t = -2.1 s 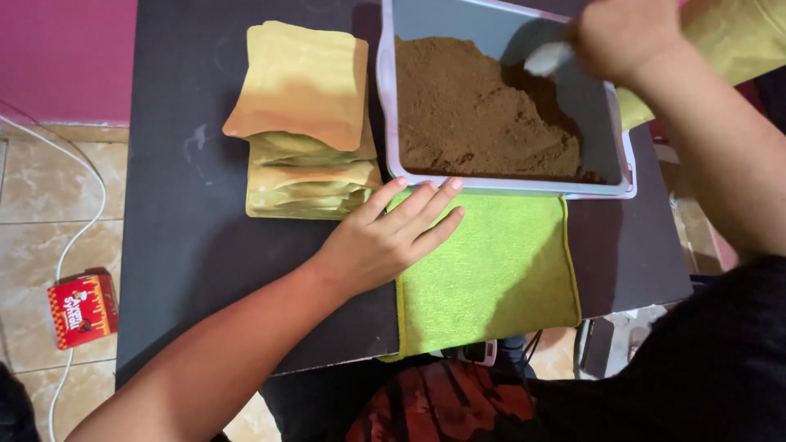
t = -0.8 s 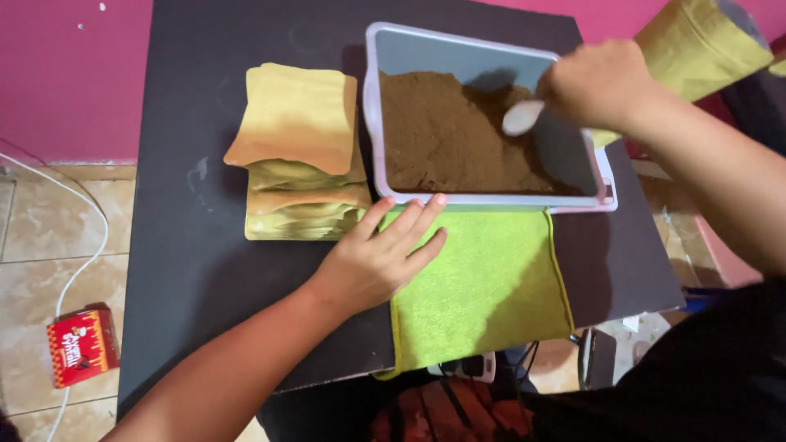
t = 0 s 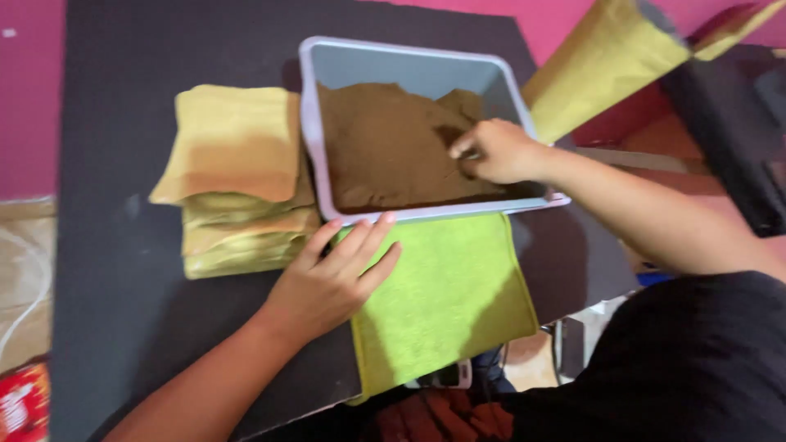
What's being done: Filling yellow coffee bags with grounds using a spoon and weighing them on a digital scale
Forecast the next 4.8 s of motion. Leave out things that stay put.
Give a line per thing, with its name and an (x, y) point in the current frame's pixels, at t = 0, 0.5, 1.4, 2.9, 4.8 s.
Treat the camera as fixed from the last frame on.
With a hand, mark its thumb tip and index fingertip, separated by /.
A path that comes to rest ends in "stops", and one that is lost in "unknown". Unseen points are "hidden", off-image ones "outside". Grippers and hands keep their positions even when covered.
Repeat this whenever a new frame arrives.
white plastic spoon: (468, 153) (443, 76) (401, 103) (405, 106) hidden
left hand: (369, 264)/(400, 243) (371, 266)/(390, 238) (383, 280)/(398, 245) (391, 281)/(399, 244) (399, 279)/(409, 245)
right hand: (454, 165)/(449, 163) (484, 66)/(469, 63) (453, 105)/(443, 104) (425, 87)/(433, 92) unknown

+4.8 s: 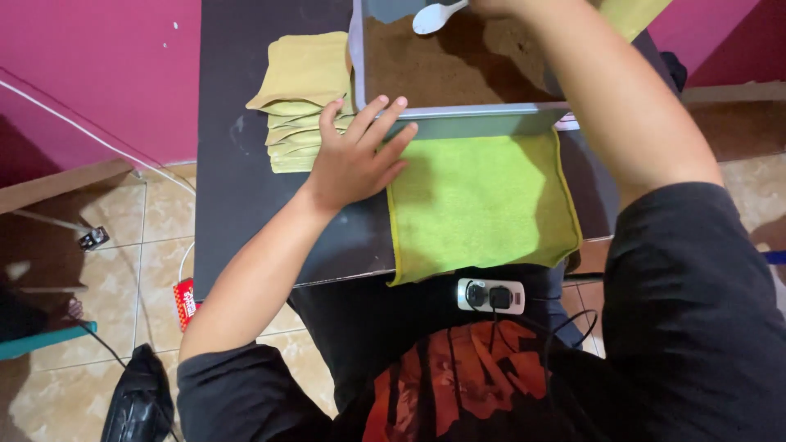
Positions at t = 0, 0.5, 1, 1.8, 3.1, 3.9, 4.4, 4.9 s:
white plastic spoon: hidden (457, 53) (527, 48) (515, 1) (464, 27) (386, 10) (383, 69) (386, 44)
left hand: (410, 156)/(418, 126) (400, 144)/(398, 134) (400, 132)/(396, 130) (390, 127)/(386, 128) (381, 125)/(376, 136) (377, 123)/(375, 131) (379, 123)/(382, 125) (379, 125)/(382, 124)

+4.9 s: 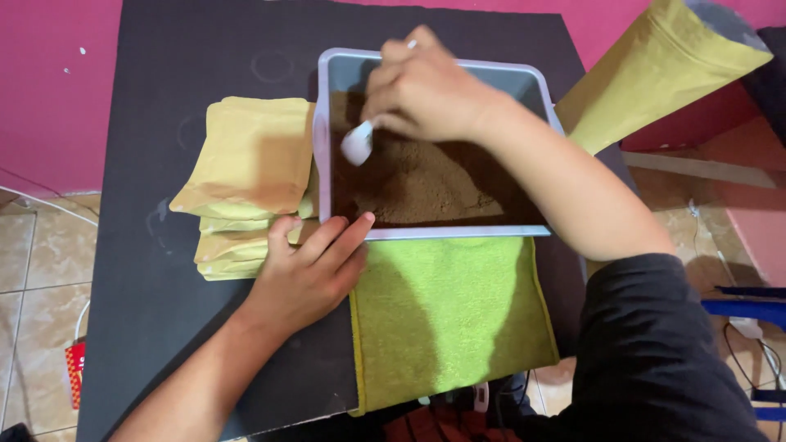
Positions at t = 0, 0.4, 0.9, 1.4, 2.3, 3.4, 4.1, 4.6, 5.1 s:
white plastic spoon: (361, 139) (370, 138) (373, 136) (365, 90) (356, 118) (438, 128) (427, 171) (413, 154) (405, 129)
left hand: (354, 252)/(356, 249) (349, 247)/(361, 250) (354, 239)/(363, 250) (362, 260)/(385, 259) (367, 263)/(395, 259) (373, 252)/(395, 251) stops
right hand: (372, 121)/(374, 116) (381, 122)/(387, 125) (385, 122)/(386, 125) (386, 77)/(385, 76) (385, 103)/(391, 115) (460, 109)/(460, 118) (434, 157)/(421, 168) (431, 139)/(418, 142) (421, 110)/(422, 116)

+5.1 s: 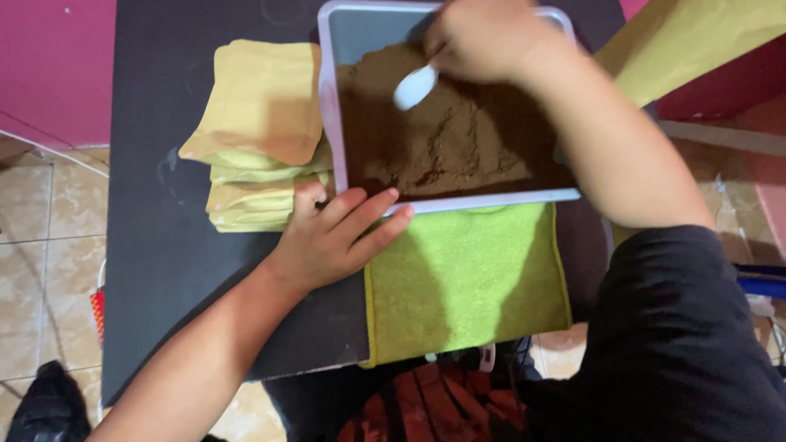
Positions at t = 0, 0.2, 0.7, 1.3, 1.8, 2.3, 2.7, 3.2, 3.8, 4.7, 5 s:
white plastic spoon: (420, 82) (425, 61) (498, 49) (487, 79) (441, 55) (427, 70) (422, 73) (422, 18) (403, 24) (372, 34) (378, 75)
left hand: (386, 212)/(405, 207) (382, 221)/(405, 210) (376, 220)/(406, 208) (377, 215)/(405, 208) (376, 217)/(405, 208) (364, 224)/(390, 212) (121, 124)/(106, 99) (139, 111)/(121, 95) (175, 119)/(161, 116) (248, 180)/(230, 153) (340, 250)/(335, 215)
right hand: (439, 61)/(439, 67) (450, 43)/(439, 45) (537, 14)/(539, 25) (507, 44)/(508, 44) (482, 27)/(474, 34) (460, 29)/(445, 44) (418, 41)/(439, 40) (465, 14)/(455, 14) (453, 57)/(453, 65) (426, 36)/(390, 33) (422, 61)/(405, 74)

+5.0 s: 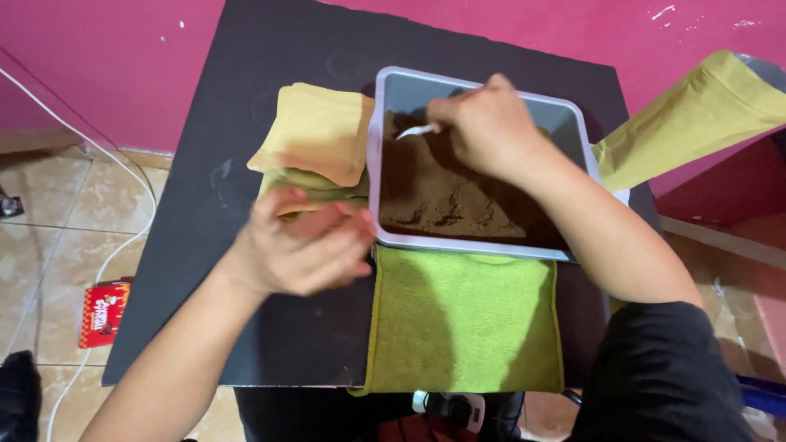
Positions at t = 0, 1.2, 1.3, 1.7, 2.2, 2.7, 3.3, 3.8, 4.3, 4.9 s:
white plastic spoon: (419, 130) (427, 106) (411, 120) (433, 108) (437, 113) (420, 131) (417, 135) (428, 125) (443, 102) (511, 176)
left hand: (370, 263)/(372, 232) (420, 274)/(439, 265) (421, 273)/(439, 263) (422, 272)/(439, 262) (420, 271)/(438, 263) (421, 273)/(442, 264) (417, 273)/(442, 267) (417, 271)/(442, 266) (418, 272)/(437, 269) (459, 258)/(445, 242)
right hand: (458, 125)/(442, 133) (465, 110)/(442, 105) (449, 127)/(433, 127) (472, 106)/(450, 101) (469, 111)/(450, 108) (439, 123)/(424, 127) (434, 128)/(422, 134) (453, 120)/(443, 120) (483, 95)/(464, 95) (547, 193)/(536, 181)

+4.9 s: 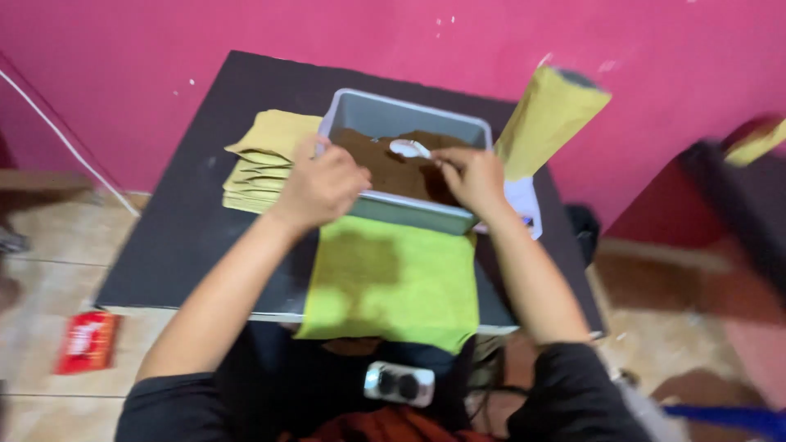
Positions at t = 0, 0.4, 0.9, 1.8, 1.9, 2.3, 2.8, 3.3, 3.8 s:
white plastic spoon: (415, 150) (431, 150) (423, 170) (434, 158) (435, 156) (431, 164) (435, 167) (428, 153) (366, 144)
left hand: (359, 180)/(354, 176) (204, 128)/(199, 108) (173, 170)/(145, 196) (171, 169)/(138, 194) (171, 167)/(138, 191) (163, 139)/(130, 119) (152, 139)/(124, 124) (289, 178)/(273, 151) (336, 193)/(335, 175)
right hand: (442, 161)/(433, 153) (456, 168)/(446, 161) (446, 176)/(438, 171) (463, 173)/(450, 166) (464, 172)/(451, 163) (459, 173)/(443, 162) (461, 175)/(447, 165) (459, 165)/(444, 158) (393, 144)/(387, 147)

